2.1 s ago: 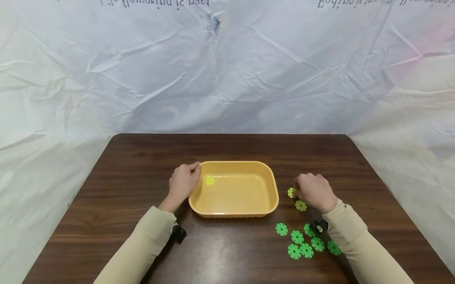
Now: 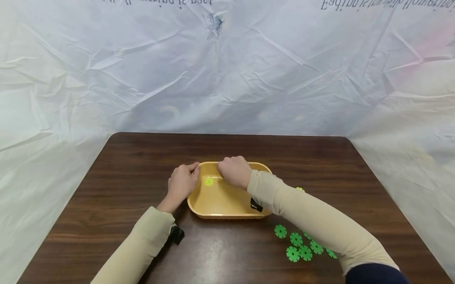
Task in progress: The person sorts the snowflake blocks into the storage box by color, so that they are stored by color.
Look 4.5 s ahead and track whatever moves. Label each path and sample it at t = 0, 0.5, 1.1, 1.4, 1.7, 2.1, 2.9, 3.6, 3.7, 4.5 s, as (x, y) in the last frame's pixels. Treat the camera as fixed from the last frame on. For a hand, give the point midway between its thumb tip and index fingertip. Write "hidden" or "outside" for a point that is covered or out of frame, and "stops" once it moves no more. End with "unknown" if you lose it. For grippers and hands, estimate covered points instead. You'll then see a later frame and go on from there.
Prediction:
right hand: (225, 175) (227, 181) (225, 186) (230, 174) (266, 165) (302, 189) (311, 203) stops

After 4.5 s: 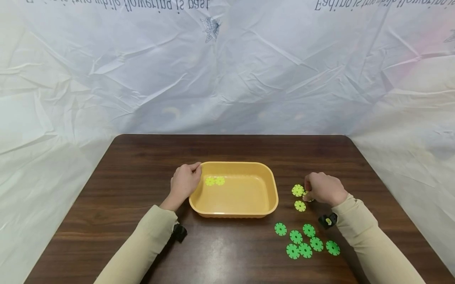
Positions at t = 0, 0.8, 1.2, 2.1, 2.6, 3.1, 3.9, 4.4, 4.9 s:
yellow snowflake block: (309, 197) (308, 197) (297, 179) (249, 178) (239, 183) (235, 183) (230, 181) stops
right hand: (309, 198) (308, 197) (300, 180) (248, 179) (241, 186) (238, 188) (235, 189) (236, 187) (246, 175)

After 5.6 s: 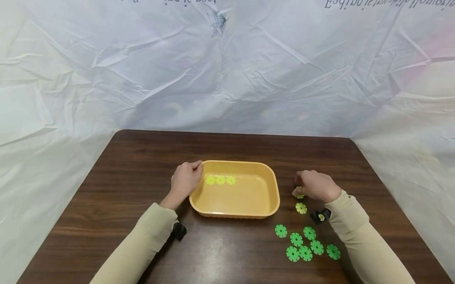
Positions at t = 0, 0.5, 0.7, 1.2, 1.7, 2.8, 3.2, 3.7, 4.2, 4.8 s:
yellow snowflake block: (300, 192) (298, 191) (298, 190) (298, 189) (299, 191) (266, 164) (252, 173) (246, 183) (242, 181) (241, 180)
left hand: (203, 163) (203, 162) (203, 162) (202, 160) (197, 168) stops
right hand: (297, 190) (299, 193) (299, 193) (299, 192) (302, 195) (271, 165) (254, 175) (247, 188) (246, 187) (249, 181)

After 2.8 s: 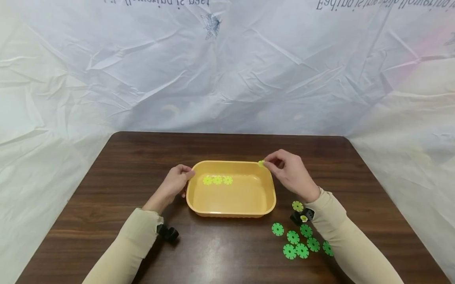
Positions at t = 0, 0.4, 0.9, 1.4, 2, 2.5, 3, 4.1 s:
yellow snowflake block: (262, 163) (248, 173) (242, 183) (239, 181) stops
right hand: (267, 165) (250, 175) (244, 188) (243, 187) (245, 181) (275, 169) (301, 193) (300, 192)

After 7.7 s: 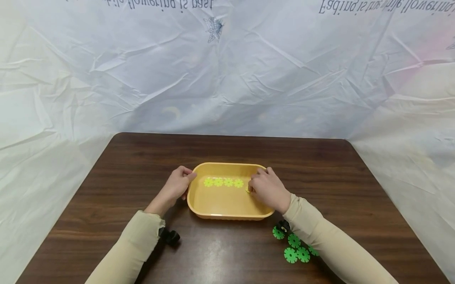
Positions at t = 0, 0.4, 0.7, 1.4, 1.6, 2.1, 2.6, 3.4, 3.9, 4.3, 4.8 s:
right hand: (251, 194) (250, 192) (250, 191) (248, 193) (248, 191) (265, 171) (294, 193) (298, 208) stops

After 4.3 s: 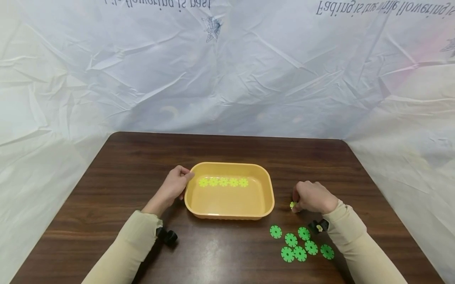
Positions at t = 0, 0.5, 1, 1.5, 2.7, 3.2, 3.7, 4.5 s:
yellow snowflake block: (294, 206) (294, 206) (294, 205) (293, 202) (263, 178) (257, 188) (255, 187) (252, 181)
right hand: (296, 210) (297, 209) (297, 208) (295, 199) (263, 182) (260, 192) (261, 192) (257, 188)

